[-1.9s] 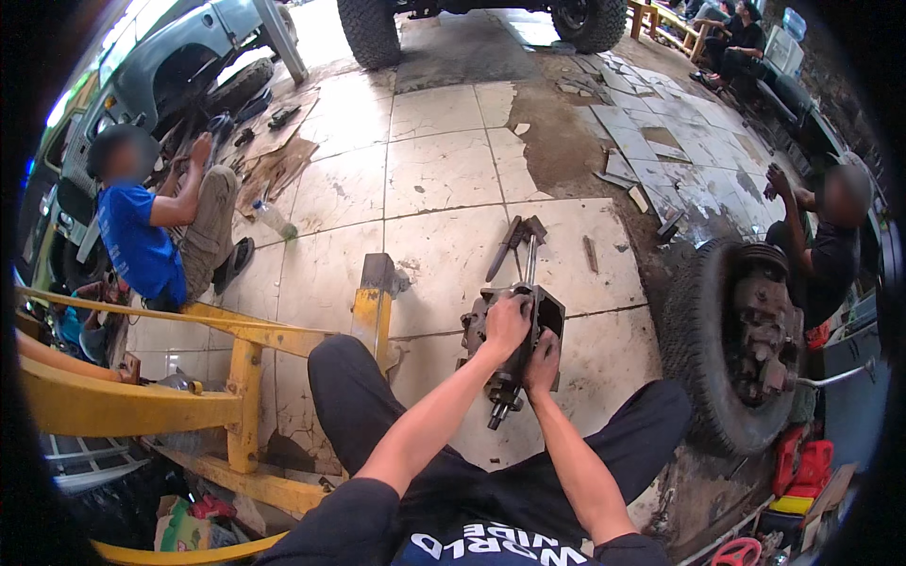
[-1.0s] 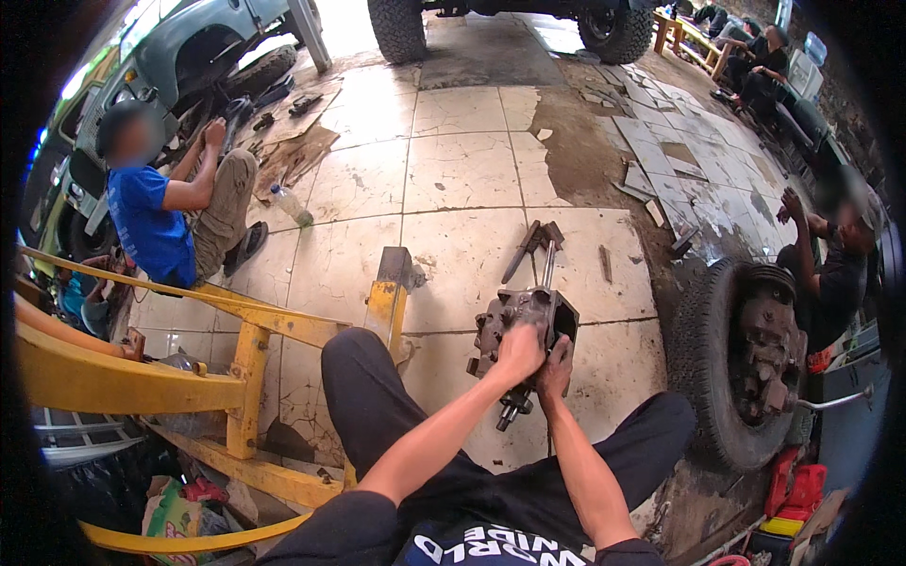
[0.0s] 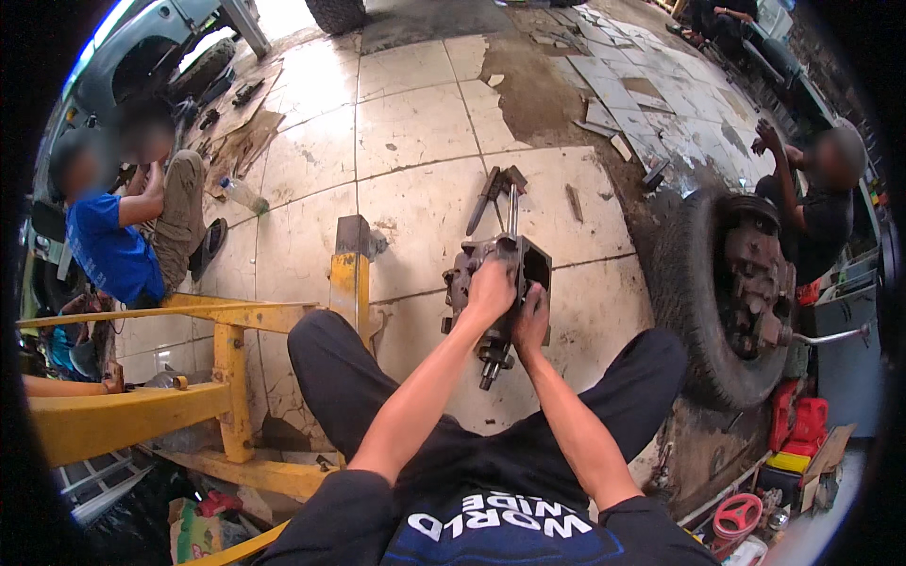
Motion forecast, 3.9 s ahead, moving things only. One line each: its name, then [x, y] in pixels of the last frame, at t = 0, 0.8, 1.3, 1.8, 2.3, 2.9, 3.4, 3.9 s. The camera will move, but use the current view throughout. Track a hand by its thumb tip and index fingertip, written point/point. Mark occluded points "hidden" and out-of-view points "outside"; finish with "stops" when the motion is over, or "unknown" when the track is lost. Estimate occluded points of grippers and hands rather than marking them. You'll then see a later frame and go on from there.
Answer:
left hand: [510, 274]/[513, 271] [518, 264]/[518, 261] [510, 274]/[513, 267] [512, 262]/[511, 262] [513, 265]/[512, 260] [508, 268]/[507, 253] [513, 290]/[510, 284] [518, 285]/[516, 279]

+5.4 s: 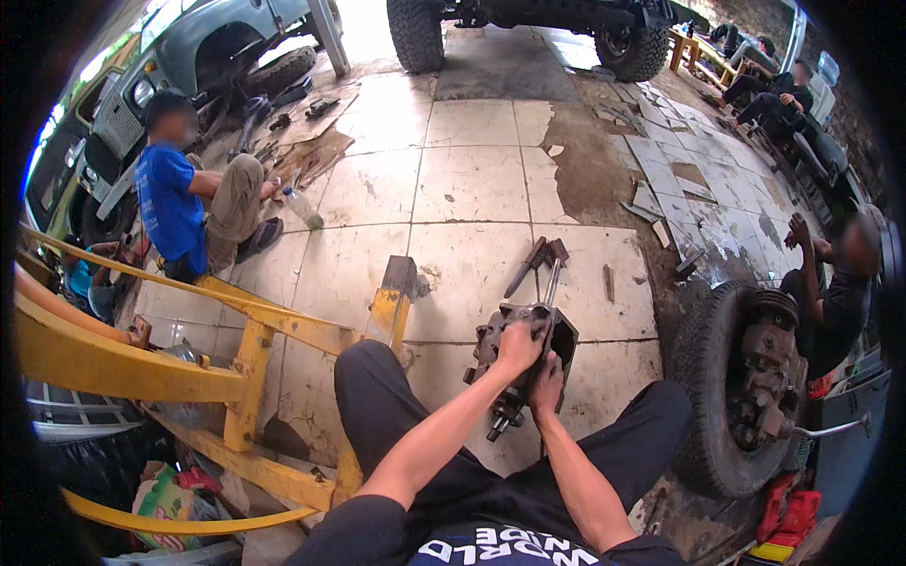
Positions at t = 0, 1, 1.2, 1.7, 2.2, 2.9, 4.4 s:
folded brown sandpaper: [535, 324] [527, 337] [532, 337] hidden hidden [527, 332] [518, 313]
left hand: [546, 331]/[541, 324] [539, 346]/[540, 335] [541, 341]/[542, 334] [539, 342]/[538, 336] [542, 347]/[536, 345] [531, 341]/[524, 340] [510, 321]/[519, 314]

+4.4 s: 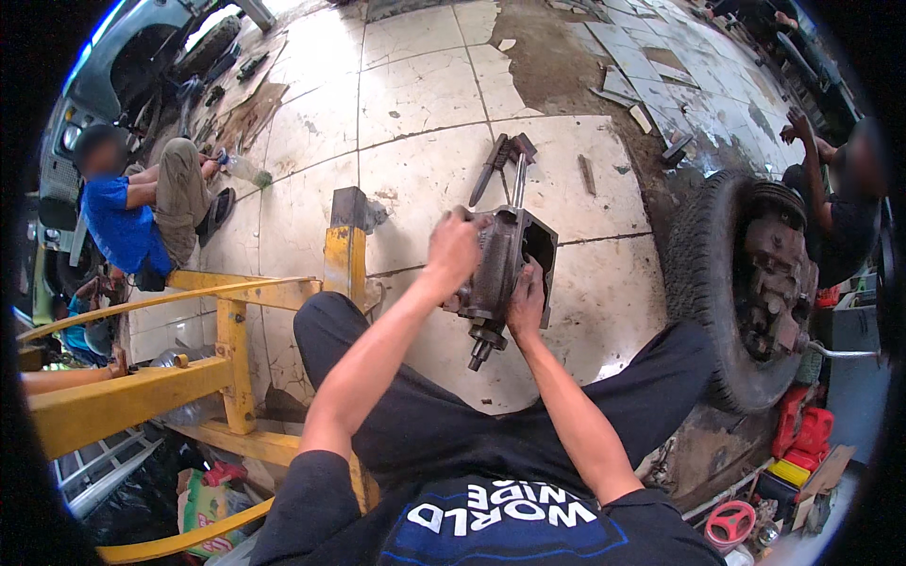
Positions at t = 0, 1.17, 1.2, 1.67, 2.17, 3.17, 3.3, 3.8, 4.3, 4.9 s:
folded brown sandpaper: [480, 222] hidden hidden [512, 212] [517, 215] hidden hidden [507, 229] [495, 241] [500, 235]
left hand: [472, 234]/[483, 223] [499, 236]/[500, 223] [503, 237]/[502, 225] [474, 234]/[468, 216] [462, 224]/[461, 213] [497, 261]/[497, 249] [506, 265]/[505, 253] [505, 253]/[510, 240] [513, 262]/[509, 253] [508, 257]/[506, 248]
right hand: [526, 265]/[528, 257] [526, 260]/[533, 253] [526, 256]/[535, 250] [509, 221]/[515, 211] [520, 232]/[510, 220] [534, 252]/[536, 250] [527, 265]/[532, 258] [522, 276]/[527, 263] [518, 276]/[528, 261] [528, 280]/[529, 267]

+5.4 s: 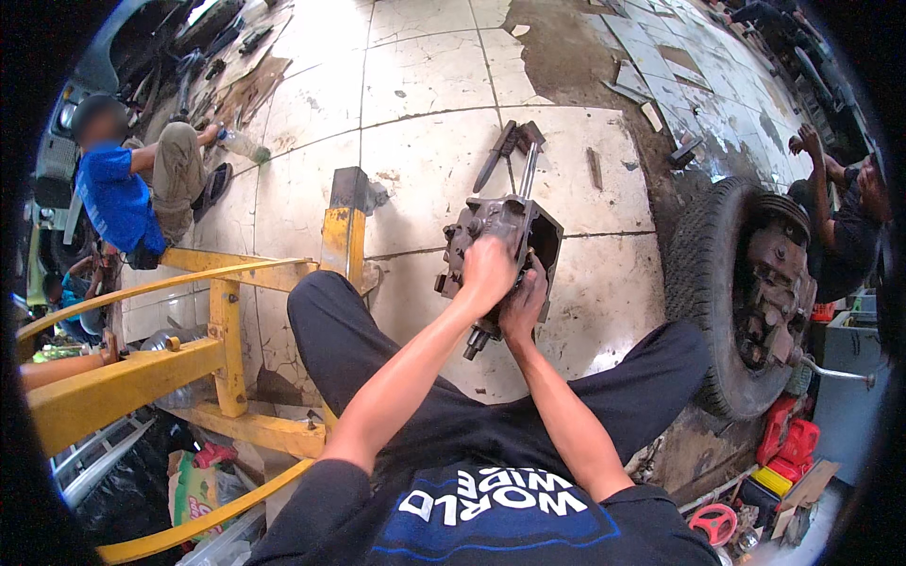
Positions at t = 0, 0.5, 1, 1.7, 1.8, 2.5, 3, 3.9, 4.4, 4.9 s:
folded brown sandpaper: [498, 233] hidden hidden [515, 227] [515, 226] [514, 213] [511, 211] [512, 215] [513, 218] [511, 226]
left hand: [507, 251]/[509, 250] [512, 265]/[514, 256] [516, 266]/[514, 251] [520, 264]/[516, 247] [523, 271]/[518, 253] [522, 241]/[512, 226] [523, 249]/[513, 230] [521, 232]/[521, 218] [516, 245]/[520, 227] [514, 250]/[517, 239]

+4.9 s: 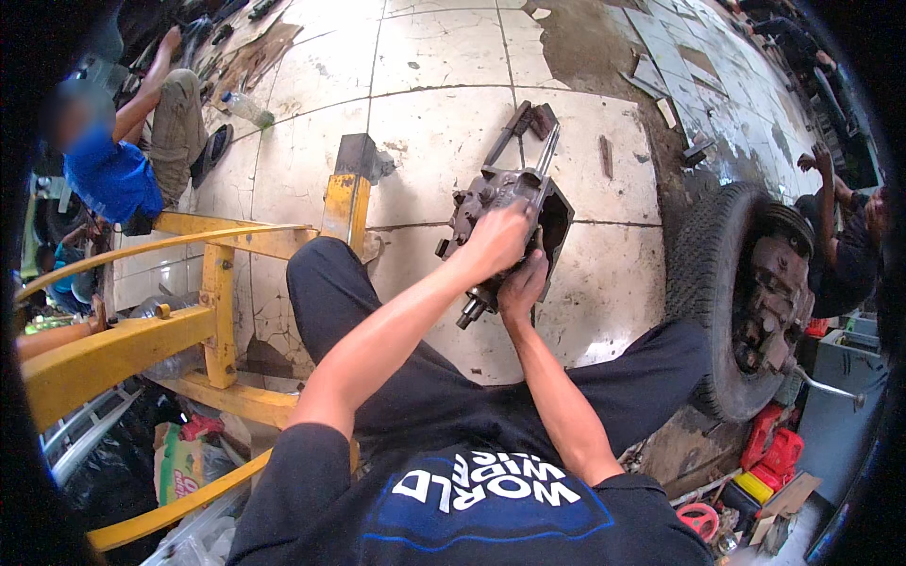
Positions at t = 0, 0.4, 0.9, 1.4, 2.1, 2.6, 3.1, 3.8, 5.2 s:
folded brown sandpaper: [520, 205] [519, 205] [519, 206] [519, 206] [551, 228] [556, 306] [598, 298] [556, 209] [535, 252]
left hand: [521, 230]/[524, 219] [524, 207]/[527, 199] [531, 206]/[530, 193] [520, 234]/[521, 225] [546, 224]/[562, 210] [547, 291]/[545, 263] [593, 315]/[591, 287] [485, 224]/[464, 187] [498, 283]/[479, 207]
right hand: [534, 252]/[535, 234] [535, 252]/[533, 231] [535, 252]/[531, 231] [539, 254]/[536, 232] [570, 242]/[551, 226] [569, 270]/[557, 268] [614, 281]/[599, 273] [554, 219]/[554, 186] [556, 265]/[526, 249]

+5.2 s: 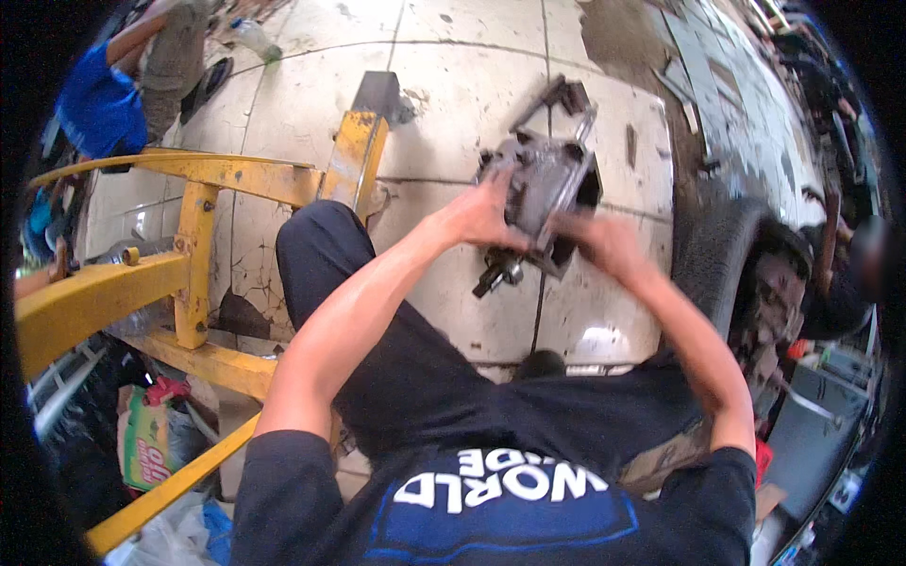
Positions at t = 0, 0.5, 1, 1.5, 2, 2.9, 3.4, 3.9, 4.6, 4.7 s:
folded brown sandpaper: [565, 225] [572, 214] [565, 237] [599, 198] [596, 216] [580, 196] [556, 231] [575, 195] [551, 231] [578, 178]
left hand: [526, 252]/[512, 168] [526, 243]/[513, 160] [524, 240]/[514, 159] [530, 238]/[523, 156] [565, 195]/[561, 178] [515, 172]/[508, 161] [517, 175]/[504, 164] [513, 181]/[501, 165] stops
right hand: [584, 242]/[557, 221] [583, 232]/[560, 213] [584, 261]/[554, 242] [614, 217]/[595, 193] [603, 220]/[580, 193] [587, 223]/[564, 194] [572, 244]/[549, 227] [582, 219]/[570, 205] [564, 234]/[555, 226] [583, 203]/[568, 190]

